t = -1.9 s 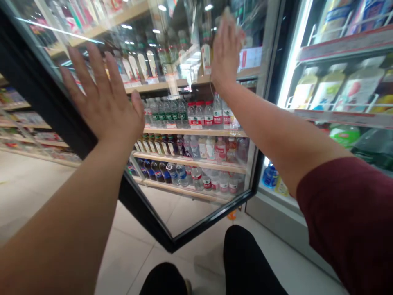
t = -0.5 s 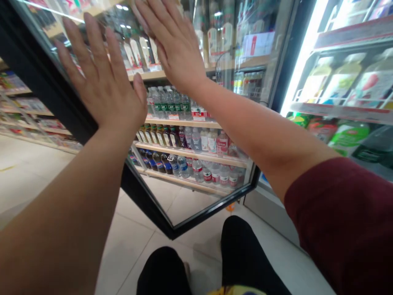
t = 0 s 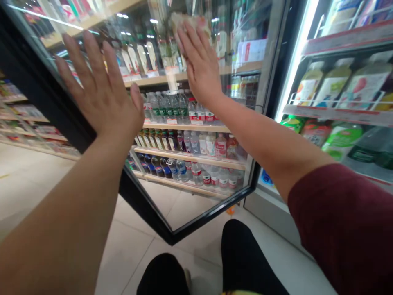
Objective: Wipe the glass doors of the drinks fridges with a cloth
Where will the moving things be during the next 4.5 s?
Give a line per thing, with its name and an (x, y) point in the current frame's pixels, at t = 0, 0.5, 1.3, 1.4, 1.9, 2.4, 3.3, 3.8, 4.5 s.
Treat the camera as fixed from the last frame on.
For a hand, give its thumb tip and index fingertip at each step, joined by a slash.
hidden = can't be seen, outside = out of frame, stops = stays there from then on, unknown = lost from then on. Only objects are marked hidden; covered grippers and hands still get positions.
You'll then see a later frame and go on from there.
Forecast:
beige patterned cloth: (191, 31) (217, 41) (260, 56) (266, 72) (239, 53) (182, 74) (150, 38) (207, 65) (257, 130)
left hand: (144, 100)/(107, 41) (143, 101)/(108, 43) (150, 95)/(109, 42) (151, 94)/(109, 41) (148, 94)/(110, 47) (148, 93)/(108, 46) (142, 99)/(105, 41) (139, 99)/(100, 41) (165, 175)/(147, 158)
right hand: (187, 73)/(163, 48) (212, 58)/(202, 32) (254, 63)/(257, 45) (261, 69)/(258, 58) (232, 61)/(233, 40) (182, 94)/(166, 73) (161, 71)/(144, 58) (202, 89)/(192, 70) (251, 129)/(255, 120)

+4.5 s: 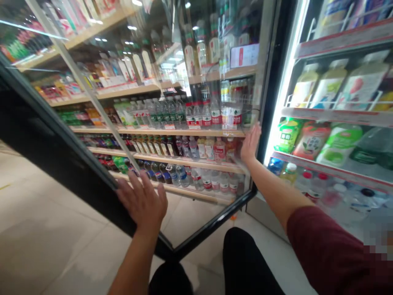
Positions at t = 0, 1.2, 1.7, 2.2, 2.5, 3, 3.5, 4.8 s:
beige patterned cloth: (255, 134) (193, 161) (172, 179) (167, 194) (171, 198) (152, 186) (159, 182) (166, 134)
left hand: (161, 185)/(141, 170) (170, 191)/(157, 179) (166, 200)/(150, 187) (166, 197)/(164, 185) (167, 204)/(178, 192) (170, 184)/(158, 174) (173, 182)/(164, 168) (178, 137)/(167, 117)
right hand: (249, 133)/(252, 124) (187, 179)/(178, 167) (169, 195)/(157, 188) (200, 172)/(193, 160) (206, 171)/(202, 159) (203, 169)/(199, 157) (202, 167)/(199, 155) (203, 165)/(200, 153)

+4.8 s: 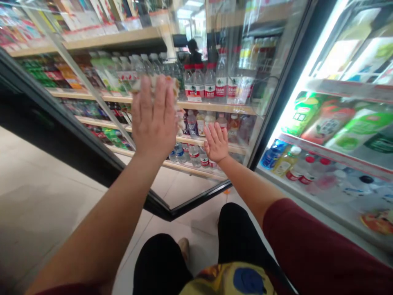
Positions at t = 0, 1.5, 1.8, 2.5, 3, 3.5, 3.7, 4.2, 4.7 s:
beige patterned cloth: (157, 98) (115, 107) (134, 101) (174, 88) (164, 85) (174, 89) (215, 69) (234, 75) (263, 97)
left hand: (174, 104)/(157, 71) (159, 128)/(129, 98) unknown
right hand: (202, 142)/(200, 129) (202, 142)/(199, 129) (201, 142)/(198, 129) (201, 142)/(198, 130) (200, 129)/(193, 107) (176, 117)/(159, 103) (206, 104)/(195, 84) (217, 93)/(216, 71) (255, 96)/(267, 77)

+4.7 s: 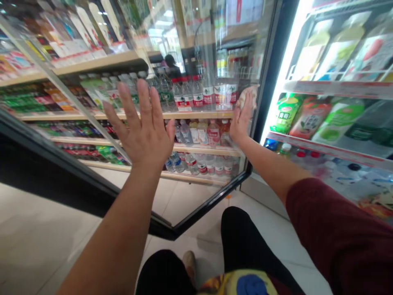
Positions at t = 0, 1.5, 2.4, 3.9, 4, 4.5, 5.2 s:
beige patterned cloth: (247, 102) (199, 69) (167, 118) (92, 150) (59, 125) (102, 102) (165, 128)
left hand: (176, 125)/(160, 87) (176, 123)/(162, 92) (173, 129)/(169, 111) (135, 159)/(111, 141) (119, 147)/(87, 122) (143, 134)/(126, 106) (175, 139)/(176, 118)
right hand: (239, 102)/(248, 84) (190, 98)/(182, 75) (205, 130)/(205, 106) (204, 132)/(203, 112) stops

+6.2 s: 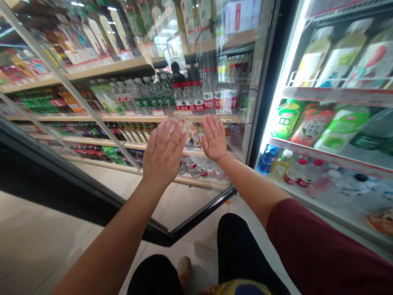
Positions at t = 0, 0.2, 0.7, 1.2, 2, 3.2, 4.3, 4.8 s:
beige patterned cloth: (176, 131) (99, 126) (63, 144) (121, 161) (167, 146) outside hidden hidden
left hand: (175, 144)/(183, 127) (142, 152)/(132, 126) (123, 163)/(91, 140) (147, 175)/(138, 158) (171, 159)/(176, 144) unknown
right hand: (201, 138)/(199, 119) (201, 138)/(199, 120) (203, 139)/(202, 120) (204, 140)/(204, 121) (203, 139)/(201, 120) outside unknown

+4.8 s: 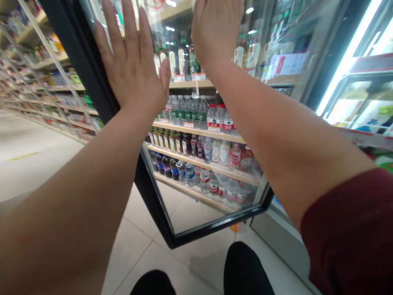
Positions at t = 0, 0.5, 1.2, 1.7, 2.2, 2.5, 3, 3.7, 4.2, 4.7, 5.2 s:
beige patterned cloth: hidden hidden (248, 22) (246, 21) (203, 40) (241, 13) (284, 19) (287, 38) (270, 43) (262, 51) (255, 60)
left hand: (164, 64)/(141, 7) (166, 67)/(142, 18) (171, 71)/(149, 16) (178, 79)/(152, 16) (173, 74)/(152, 14) (169, 72)/(149, 16) (172, 70)/(150, 16) (173, 67)/(149, 17) (172, 72)/(150, 15) (171, 71)/(148, 18) (167, 70)/(148, 19)
right hand: (209, 3)/outside (231, 1)/(207, 1) (237, 28)/outside (230, 40)/(230, 6) (206, 79)/(188, 57) (226, 43)/(223, 5) (264, 38)/(275, 8) (269, 59)/(277, 33) (255, 67)/(257, 40) (250, 74)/(249, 47) (246, 80)/(242, 56)

